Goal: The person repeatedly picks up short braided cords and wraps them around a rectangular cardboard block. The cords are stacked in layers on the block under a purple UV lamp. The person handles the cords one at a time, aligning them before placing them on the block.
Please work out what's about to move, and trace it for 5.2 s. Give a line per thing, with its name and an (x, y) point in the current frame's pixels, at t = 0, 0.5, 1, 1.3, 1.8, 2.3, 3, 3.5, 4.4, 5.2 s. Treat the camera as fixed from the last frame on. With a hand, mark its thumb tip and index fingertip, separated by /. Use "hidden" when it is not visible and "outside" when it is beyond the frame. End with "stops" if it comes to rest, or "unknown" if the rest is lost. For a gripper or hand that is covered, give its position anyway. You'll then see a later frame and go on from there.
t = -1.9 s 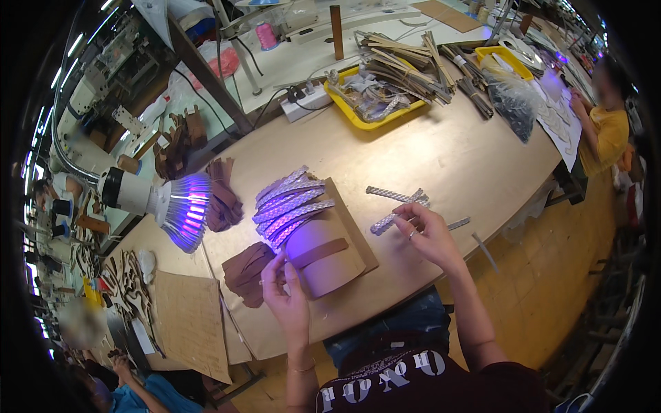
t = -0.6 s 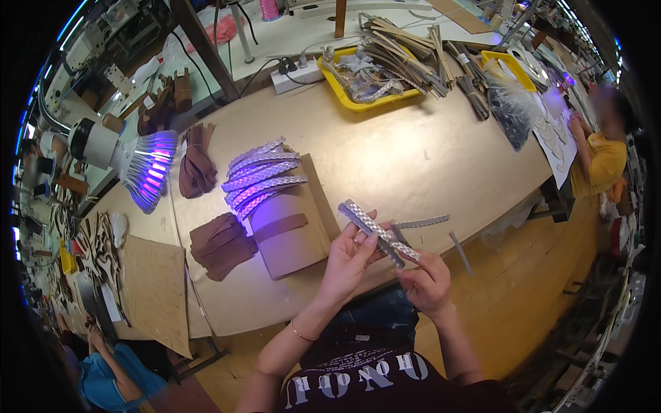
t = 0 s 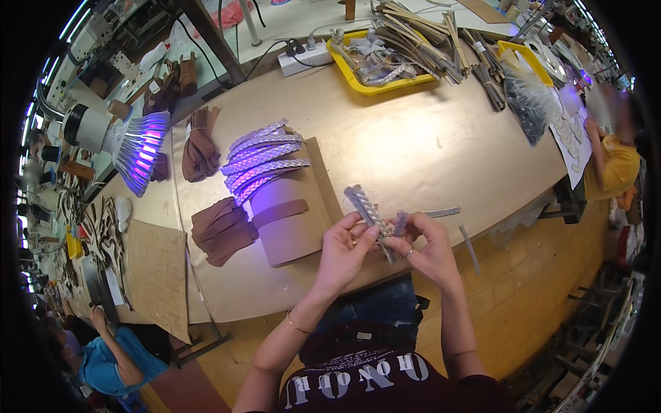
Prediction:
silver braided cord: (368, 221) (375, 241) (323, 227) (282, 214) (363, 260) (363, 255) (361, 259) stops
silver braided cord: (376, 217) (403, 204) (407, 148) stops
silver braided cord: (400, 224) (433, 206) (411, 170) stops
left hand: (375, 226)/(378, 209) (375, 242)/(377, 224) (318, 237)/(316, 206) (283, 226)/(267, 188) (363, 308)/(355, 296) (397, 292)/(387, 258) (396, 282)/(389, 255) (385, 277)/(386, 258) (389, 283)/(374, 257) (394, 280)/(379, 255)
right hand: (389, 239)/(396, 229) (425, 209)/(432, 205) (412, 145)/(429, 120) (339, 212)/(337, 201) (393, 263)/(401, 265) (403, 254)/(409, 246) (397, 249)/(400, 247) (379, 271)/(383, 267) (385, 253)/(398, 250) (394, 251)/(409, 241)

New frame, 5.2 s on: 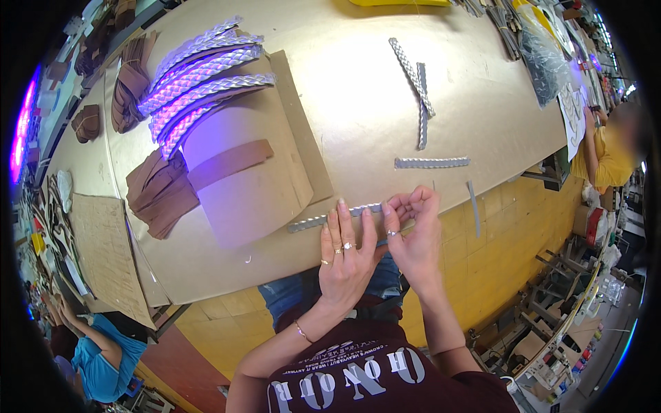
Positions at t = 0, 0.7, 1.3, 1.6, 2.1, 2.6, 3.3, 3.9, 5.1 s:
silver braided cord: (337, 216) (336, 213) (327, 210) (306, 256) (232, 114) (249, 97) (245, 176) (237, 182) (237, 172)
left hand: (382, 239)/(365, 210) (346, 254)/(317, 222) (312, 236)/(315, 214) (281, 261)/(270, 241) (231, 173)/(228, 162) (228, 206)/(235, 189) (228, 183)/(217, 164) (221, 190)/(210, 169) (220, 195)/(211, 166)
right hand: (386, 206)/(406, 195) (399, 227)/(382, 204) (361, 215)/(360, 199) (327, 261)/(328, 243) (240, 133)/(246, 111) (245, 89)/(274, 40) (253, 179)/(252, 165) (228, 181)/(229, 146) (229, 171)/(229, 128)

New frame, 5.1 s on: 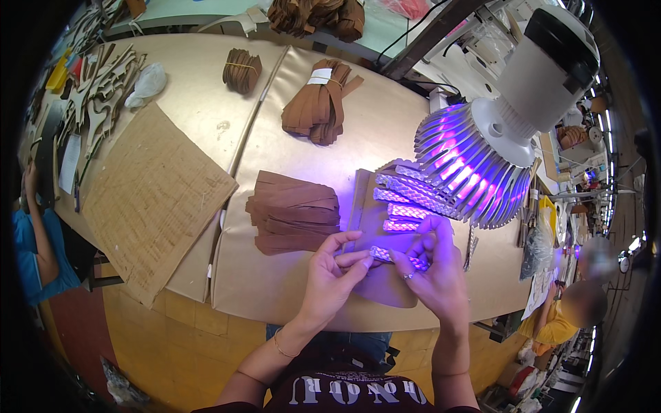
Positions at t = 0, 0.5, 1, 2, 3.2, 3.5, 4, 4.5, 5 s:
silver braided cord: (399, 258) (405, 259) (416, 262) (408, 264) (423, 259) (424, 262) (418, 256) (412, 255) (408, 257)
left hand: (367, 261)/(359, 233) (375, 278)/(381, 260) (372, 283)/(389, 262) (370, 290)/(384, 268) (390, 292)/(403, 260) (401, 292)/(406, 257) (398, 296)/(403, 258) (396, 299)/(400, 259) (395, 303)/(397, 261)
right hand: (396, 255)/(419, 236) (393, 253)/(414, 228) (419, 260)/(437, 266) (411, 262)/(424, 275) (432, 254)/(431, 261) (440, 260)/(437, 263) (422, 249)/(419, 252) (411, 248)/(408, 250) (413, 250)/(411, 254)

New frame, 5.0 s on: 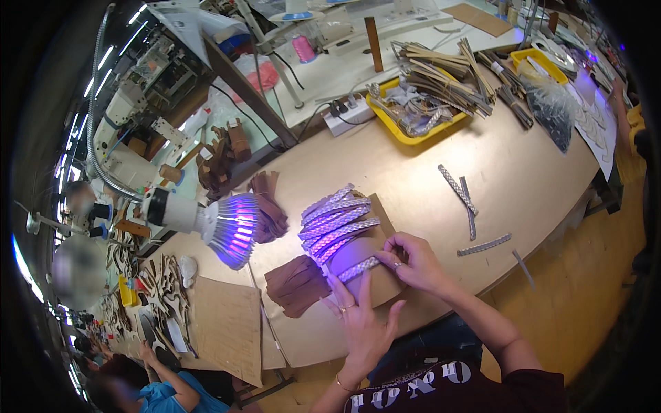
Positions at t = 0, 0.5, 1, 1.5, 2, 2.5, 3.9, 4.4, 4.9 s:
silver braided cord: (365, 265) (340, 222) stops
silver braided cord: (458, 189) (458, 189) (458, 189) (458, 189) (458, 189) (458, 189) (461, 193) (445, 232) (430, 242)
silver braided cord: (470, 209) (470, 209) (470, 209) (470, 209) (470, 209) (470, 209) (470, 209) (457, 235) (437, 204)
brown backing strip: hidden hidden hidden (321, 289) (274, 341) (358, 299) (359, 276) stops
left hand: (399, 301)/(363, 273) (326, 302)/(320, 298) (335, 292)/(328, 286) (331, 294)/(328, 283) (272, 342)/(265, 341) (325, 302)/(302, 293) (433, 324)/(437, 316) (442, 236)/(436, 220) (427, 240)/(423, 231)
right hand: (377, 254)/(385, 256) (383, 205)/(397, 197) (358, 340)/(353, 334) (351, 318)/(346, 298) (325, 336)/(312, 309) (369, 304)/(375, 305) (476, 209)/(472, 217) (468, 251)/(461, 253) (475, 215)/(460, 203)

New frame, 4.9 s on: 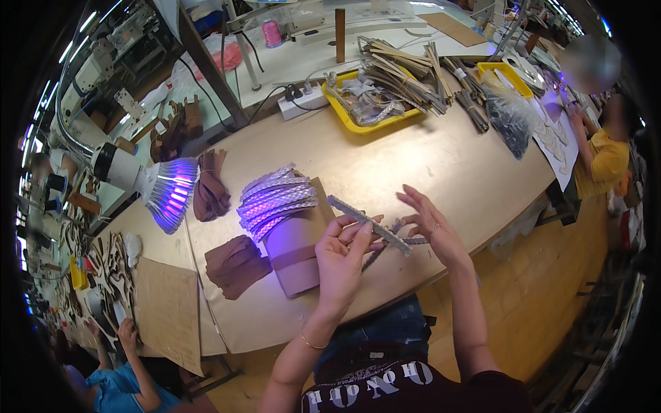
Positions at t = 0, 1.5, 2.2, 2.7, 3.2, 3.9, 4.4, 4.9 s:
silver braided cord: (369, 224) (269, 239) (288, 267) (289, 261) (289, 262) (312, 255) (325, 257) (312, 256)
left hand: (366, 224)/(363, 216) (239, 236)/(231, 220) (324, 293)/(299, 270) (328, 295)/(303, 270) (327, 296)/(303, 269) (328, 293)/(295, 264) (325, 295)/(293, 268) (346, 301)/(303, 263)
right hand: (418, 204)/(404, 194) (296, 244)/(297, 236) (298, 258)/(296, 245) (299, 255)/(298, 243) (297, 255)/(299, 241) (324, 251)/(339, 246) (316, 253)/(341, 251) (311, 254)/(336, 251)

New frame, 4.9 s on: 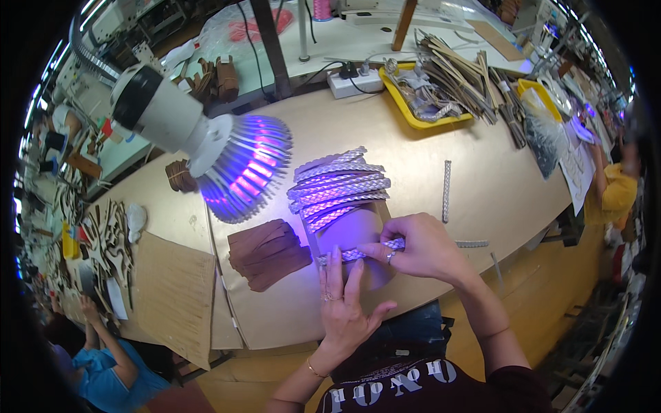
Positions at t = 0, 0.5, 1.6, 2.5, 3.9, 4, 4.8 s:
silver braided cord: (362, 251) (361, 250) (356, 250) (335, 224) (343, 187) stops
brown backing strip: hidden hidden hidden hidden (291, 254) (292, 254) (328, 294)
left hand: (396, 301)/(357, 259) (386, 291)/(349, 257) (388, 289)/(353, 256) (355, 294)/(312, 281) (296, 258)/(295, 253) (292, 259)/(292, 254) (305, 294)/(277, 282)
right hand: (369, 250)/(390, 247) (377, 243)/(398, 245) (369, 240)/(381, 245) (381, 201)/(385, 208) (309, 303)/(319, 273) (309, 305)/(321, 274) (359, 303)/(362, 303)

